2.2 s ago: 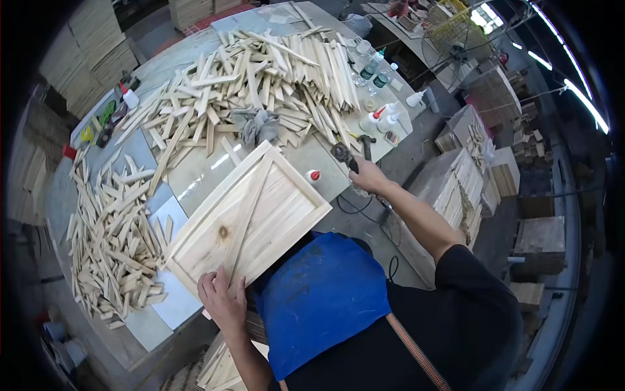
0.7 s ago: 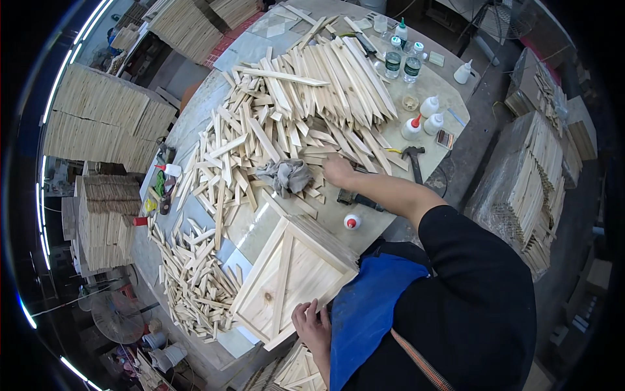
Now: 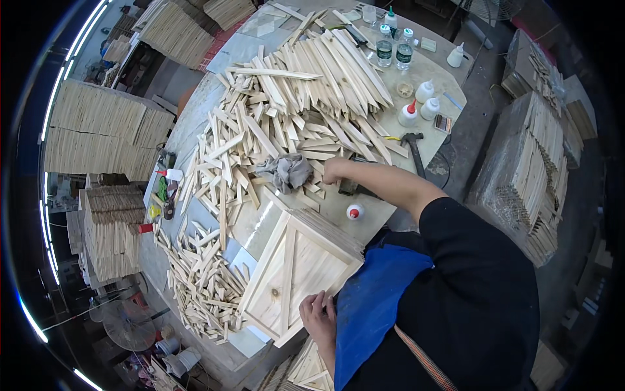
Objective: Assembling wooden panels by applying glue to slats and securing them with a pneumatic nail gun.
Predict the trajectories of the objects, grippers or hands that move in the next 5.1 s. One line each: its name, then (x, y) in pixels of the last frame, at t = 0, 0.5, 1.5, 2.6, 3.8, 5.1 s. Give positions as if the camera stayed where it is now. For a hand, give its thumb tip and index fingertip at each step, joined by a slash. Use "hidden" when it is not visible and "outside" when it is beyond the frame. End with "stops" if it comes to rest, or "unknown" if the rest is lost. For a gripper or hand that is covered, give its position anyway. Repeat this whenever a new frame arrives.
white glue bottle with red nozzle: (354, 212) (354, 212) (354, 212) hidden (289, 269) (317, 297)
plain wooden slat with angled ends: hidden (308, 245) (303, 282) (289, 277) stops
left hand: (330, 299)/(322, 293) (320, 261)/(306, 249) (308, 290)/(300, 284) (273, 278)/(273, 263) (273, 275)/(284, 268) (279, 269)/(290, 263)
right hand: (331, 179)/(333, 170) (340, 267)/(341, 251) (376, 202)/(373, 218) (345, 146)/(333, 160) (306, 272)/(276, 242) (323, 309)/(307, 283)

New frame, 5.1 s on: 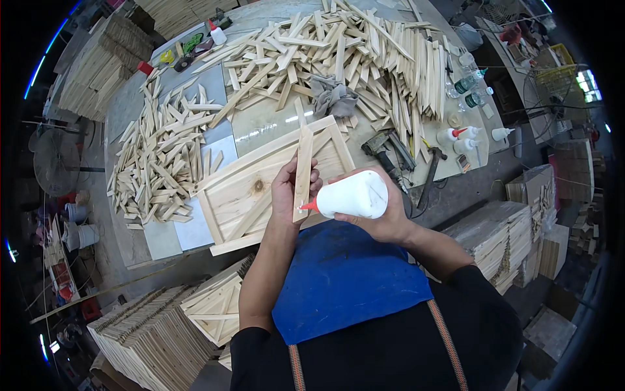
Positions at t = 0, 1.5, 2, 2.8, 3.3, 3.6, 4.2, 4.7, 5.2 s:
white glue bottle with red nozzle: (350, 196) (373, 172) stops
plain wooden slat with angled ends: (304, 173) (329, 190) (309, 188) (253, 192) (272, 185) (282, 189) (321, 188) (308, 186) (372, 161)
left hand: (294, 160)/(312, 160) (314, 202)/(329, 190) (308, 199)/(322, 183) (251, 183)/(234, 185) (274, 183)/(254, 170) (268, 187)/(265, 171) (291, 180)/(286, 179) (289, 180)/(286, 178) (306, 210)/(304, 204)
right hand: (340, 216)/(349, 176) (371, 186)/(353, 187) (391, 186)/(375, 193) (280, 224)/(278, 206) (321, 200)/(323, 189) (344, 207)/(344, 200) (353, 210)/(358, 197) (317, 199)/(314, 186) (369, 176)/(358, 175)

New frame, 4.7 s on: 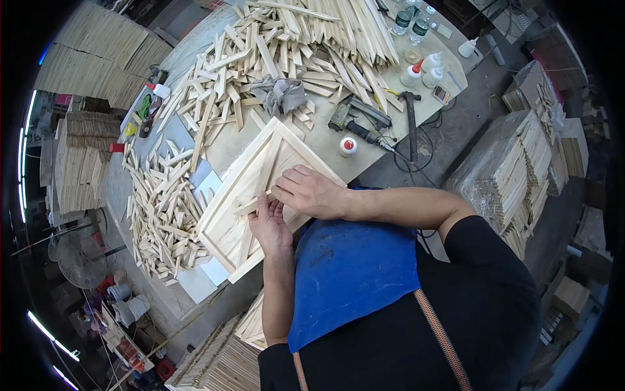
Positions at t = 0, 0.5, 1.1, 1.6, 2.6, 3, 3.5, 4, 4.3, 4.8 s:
plain wooden slat with angled ends: (271, 195) (313, 149) (363, 158) (337, 170) (329, 156) stops
left hand: (260, 194)/(260, 193) (285, 215)/(282, 210) (283, 214)/(283, 212) (293, 207)/(292, 204) (296, 216)/(295, 213) (298, 222)/(295, 219) (300, 225)/(298, 222) (305, 234)/(303, 231) (305, 235)/(303, 231) (304, 205)/(301, 196)
right hand: (291, 201)/(281, 191) (331, 157)/(323, 159) (375, 173)/(367, 174) (340, 175)/(337, 181) (354, 102)/(363, 92) (360, 101)/(363, 93) (354, 96)/(354, 92) (320, 109)/(319, 105) (315, 108)/(319, 106) (360, 143)/(351, 144)

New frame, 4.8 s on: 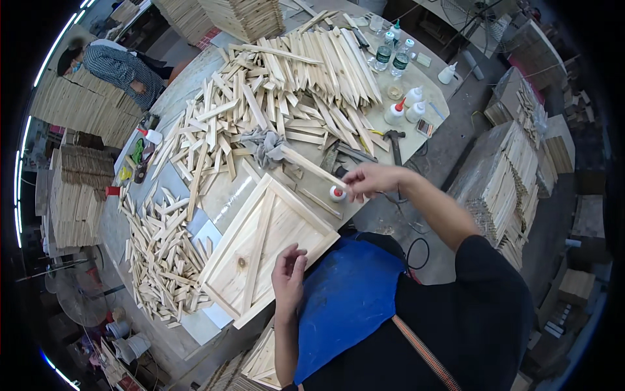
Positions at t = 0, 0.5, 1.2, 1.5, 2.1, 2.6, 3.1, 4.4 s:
white glue bottle with red nozzle: (338, 194) (338, 194) (338, 194) (338, 194) (341, 190) (347, 180) (307, 231) (299, 293)
wooden slat with a dark knot: (313, 167) (295, 225) (280, 247) (283, 248) (288, 252) (277, 253) (266, 253) (272, 254)
left hand: (302, 256)/(298, 247) (298, 229)/(298, 219) (285, 255)/(283, 238) (288, 255)/(292, 236) (297, 258)/(301, 237) (273, 250)/(267, 232) (250, 245)/(259, 230) (256, 245)/(265, 230)
right hand: (351, 193)/(342, 194) (325, 257)/(319, 255) (371, 183)/(372, 178) (358, 184)/(354, 198) (343, 179)/(330, 191) (359, 167)/(345, 169) (319, 239)/(309, 201) (309, 302)/(293, 269)

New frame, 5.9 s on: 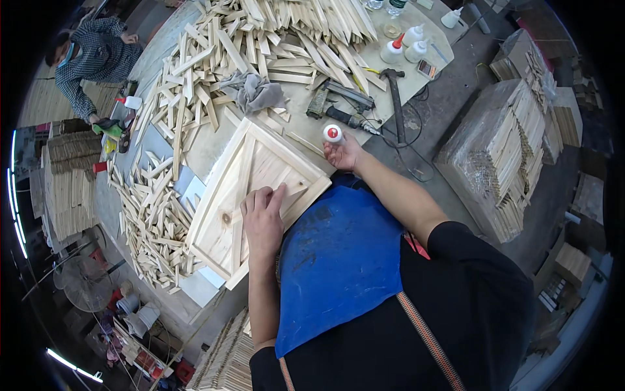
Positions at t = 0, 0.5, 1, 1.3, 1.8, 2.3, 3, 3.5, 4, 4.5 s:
pneumatic nail gun: (338, 106) (338, 106) (338, 106) (338, 106) (338, 106) (338, 106) (338, 106) (334, 102) (348, 90) (332, 161)
wooden slat with a dark knot: (278, 201) (278, 196) (274, 197) (274, 196) (276, 198) (265, 202) (269, 200) (275, 197) stops
left hand: (276, 203)/(282, 187) (284, 200)/(289, 183) (289, 201)/(294, 180) (287, 200)/(293, 178) (289, 199)/(293, 180) (265, 212)/(240, 196) (253, 216)/(240, 205) stops
right hand: (338, 131)/(325, 141) (316, 155)/(315, 158) (315, 154)/(317, 156) unknown

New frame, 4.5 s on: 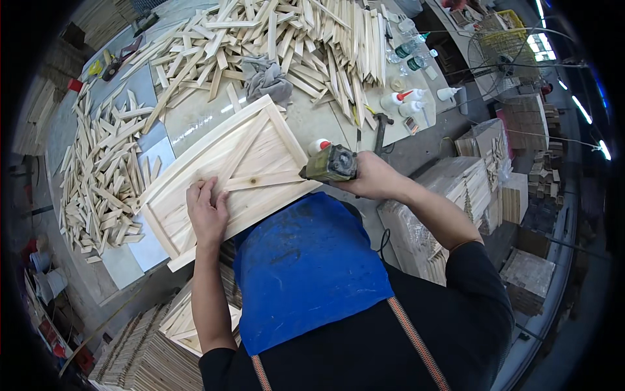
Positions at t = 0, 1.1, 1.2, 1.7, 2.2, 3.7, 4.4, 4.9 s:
pneumatic nail gun: (334, 165) (254, 169) (254, 168) (361, 129) (338, 136) (335, 125) stops
left hand: (223, 194)/(213, 179) (232, 191)/(222, 176) (231, 191)/(222, 176) (229, 193)/(222, 178) (218, 198)/(210, 182) (117, 230)/(120, 233) (182, 211)/(176, 192) (178, 201)/(179, 203)
right hand: (335, 183)/(338, 173) (264, 187)/(269, 174) (264, 185)/(268, 172) (357, 141)/(368, 136) (341, 150)/(344, 135) (352, 175)/(346, 182) (333, 143)/(312, 152) (327, 142)/(309, 148)

